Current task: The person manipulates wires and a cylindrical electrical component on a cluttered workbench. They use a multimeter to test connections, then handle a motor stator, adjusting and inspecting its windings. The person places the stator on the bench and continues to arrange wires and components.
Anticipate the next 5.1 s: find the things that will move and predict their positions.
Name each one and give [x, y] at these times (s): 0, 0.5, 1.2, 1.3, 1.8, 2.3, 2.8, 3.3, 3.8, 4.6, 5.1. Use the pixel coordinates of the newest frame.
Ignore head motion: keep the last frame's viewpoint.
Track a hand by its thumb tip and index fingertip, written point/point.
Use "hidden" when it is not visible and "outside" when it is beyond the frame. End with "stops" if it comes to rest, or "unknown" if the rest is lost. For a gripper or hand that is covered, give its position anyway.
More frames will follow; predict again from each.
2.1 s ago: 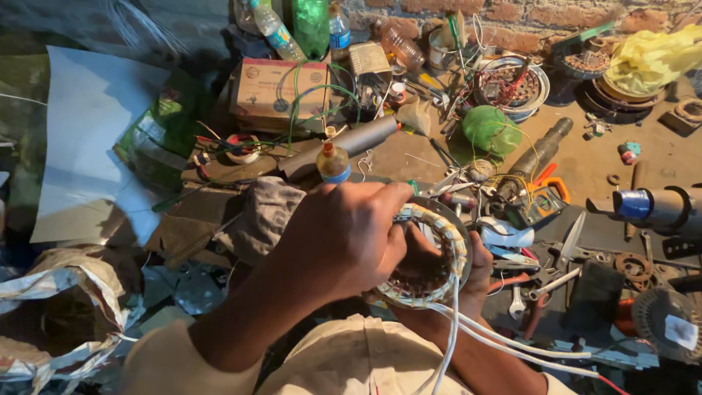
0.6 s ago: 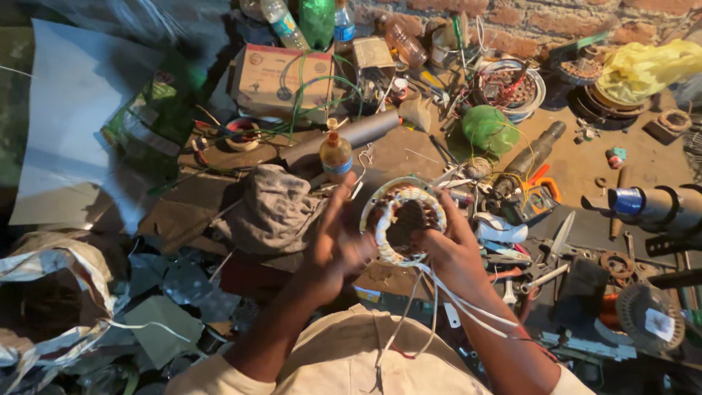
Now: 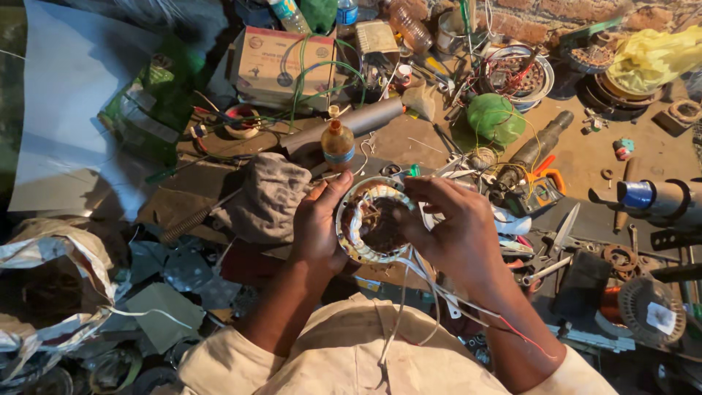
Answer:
left hand: [343, 176]/[353, 175] [350, 180]/[373, 183] [351, 187]/[376, 191] [352, 189]/[378, 194] [335, 176]/[353, 176] [328, 176]/[336, 171] [327, 174]/[337, 170] [325, 177]/[335, 171] [320, 181]/[340, 173] [325, 181]/[337, 174] [329, 187]/[342, 181]
right hand: [402, 214]/[408, 187] [386, 207]/[393, 190] [387, 214]/[379, 190] [384, 217]/[378, 191] [418, 216]/[426, 186] [384, 282]/[386, 244] [383, 271]/[379, 244] [384, 268]/[378, 244] [376, 279]/[383, 251] [444, 213]/[445, 204] [449, 214]/[439, 208]

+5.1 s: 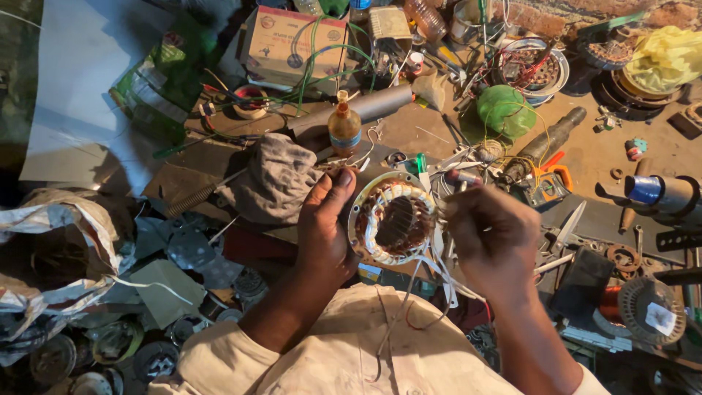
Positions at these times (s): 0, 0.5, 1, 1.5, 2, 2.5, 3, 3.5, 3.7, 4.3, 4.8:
short stator with white-bound windings and lead wires: [393, 218] [396, 220] [395, 223] [396, 226] [400, 231] [399, 226] [403, 220] [439, 137] [439, 116] [426, 122] [426, 122]
left hand: [340, 175]/[353, 169] [346, 176]/[358, 184] [354, 178]/[368, 182] [361, 182]/[386, 183] [368, 189]/[400, 191] [363, 186]/[379, 187] [385, 193]/[384, 186] [324, 222]/[312, 200] [311, 257]/[295, 239] [335, 216]/[322, 205] [351, 209]/[344, 189]
right hand: [461, 208]/[451, 202] [422, 220]/[431, 184] [416, 214]/[420, 187] [417, 211]/[421, 195] [404, 216]/[410, 199] [392, 292]/[404, 182] [396, 270]/[413, 178] [429, 159]/[446, 111] [424, 133]/[445, 95] [426, 152]/[420, 148] [392, 229]/[394, 220]

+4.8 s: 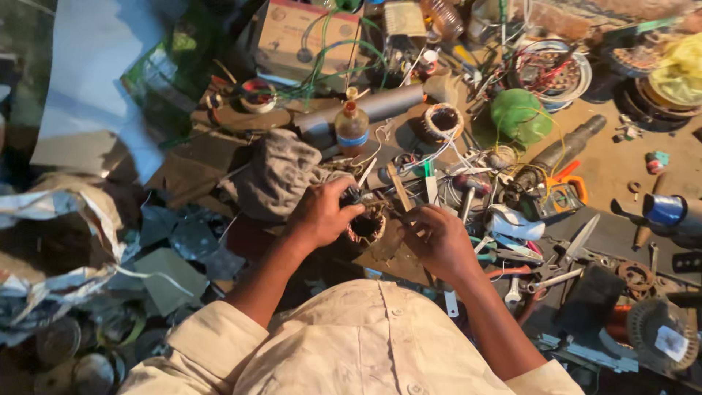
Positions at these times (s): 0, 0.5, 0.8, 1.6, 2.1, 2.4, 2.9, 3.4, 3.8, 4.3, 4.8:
small black component with wire scraps: [352, 196] [346, 189] [347, 186] [345, 181] [344, 176] [343, 189] [342, 194] [343, 198] [342, 200] [330, 194] [327, 198]
left hand: [361, 208]/[355, 188] [357, 197]/[356, 188] [360, 190]/[356, 179] [357, 190]/[355, 183] [355, 189]/[354, 180] [351, 196]/[348, 178] [344, 197]/[345, 180] [350, 197]/[346, 191] [336, 189]/[341, 193] [320, 181]/[325, 185] [304, 242]/[300, 239]
right hand: [401, 231]/[404, 221] [436, 301]/[442, 279] [439, 323]/[441, 300] [461, 326]/[460, 299] [449, 324]/[446, 300] [425, 252]/[422, 234] [358, 209]/[362, 190] [350, 214]/[358, 196] [353, 216]/[358, 198] [407, 229]/[410, 223] [420, 257]/[420, 254]

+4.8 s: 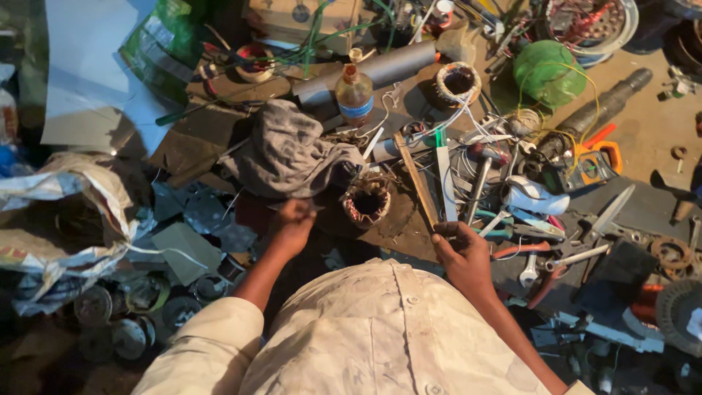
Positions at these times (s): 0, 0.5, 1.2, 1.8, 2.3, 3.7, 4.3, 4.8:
long cylindrical steel stator with copper windings: [365, 205] [365, 205] [365, 205] [365, 205] [365, 205] [365, 205] [428, 141] [420, 149]
left hand: [315, 219]/[311, 216] [302, 345]/[296, 343] [335, 389]/[326, 386] [307, 383]/[305, 378] [302, 354]/[298, 348] [413, 170]/[439, 196] [389, 152]/[450, 144] [393, 149]/[427, 143]
right hand: [435, 234]/[435, 231] [431, 227]/[430, 226] [414, 223]/[411, 216] [449, 227]/[445, 223] [459, 235]/[457, 228] [469, 261]/[469, 256] [458, 314]/[461, 304] [447, 327]/[447, 317]

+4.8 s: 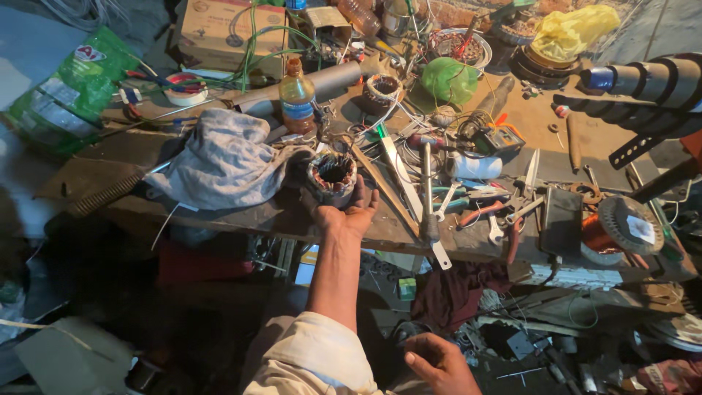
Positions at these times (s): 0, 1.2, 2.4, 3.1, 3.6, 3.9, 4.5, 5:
long cylindrical steel stator with copper windings: [331, 182] [331, 176] [334, 207] [332, 205] [332, 205] [331, 203] [325, 195] [322, 176]
left hand: [309, 186]/[336, 177] [355, 188]/[301, 165] [308, 221]/[343, 185] [308, 216]/[344, 183] [307, 218]/[342, 183] [307, 217]/[343, 182] [299, 212]/[287, 188] [267, 309]/[261, 297]
right hand: [409, 356]/[407, 347] [406, 367]/[404, 359] [406, 371]/[400, 369] [407, 363]/[398, 360] [405, 364]/[397, 360] [403, 364]/[395, 361] [390, 298]/[387, 287] [299, 188]/[335, 157]

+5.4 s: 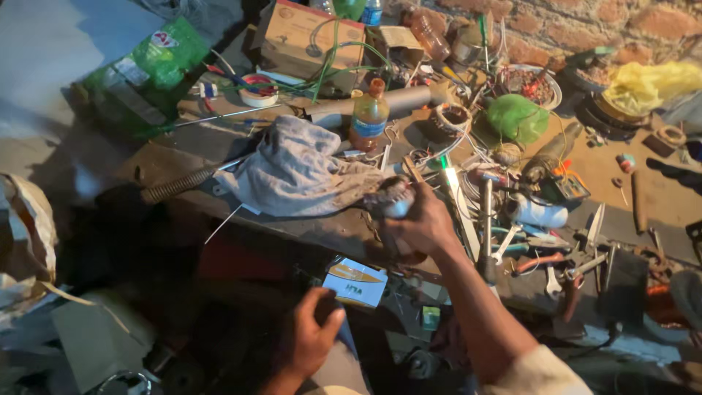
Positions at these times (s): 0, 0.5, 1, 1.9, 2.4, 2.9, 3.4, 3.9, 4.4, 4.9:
long cylindrical steel stator with copper windings: [397, 214] [425, 203] [419, 214] [379, 225] [382, 227] [385, 226] [396, 235] [404, 232] stops
left hand: [342, 310]/[336, 291] [414, 240]/[400, 179] [394, 238]/[401, 184] [369, 243]/[347, 238] [359, 261]/[356, 223] [367, 252]/[363, 224] [377, 253]/[400, 220] [384, 238]/[408, 212] [391, 230]/[416, 210] [390, 233]/[417, 209]
right hand: [386, 223]/[410, 187] [395, 228]/[438, 182] [386, 236]/[432, 196] [372, 229]/[395, 211] [401, 221]/[420, 199] [462, 295]/[464, 286] [429, 391]/[426, 387] stops

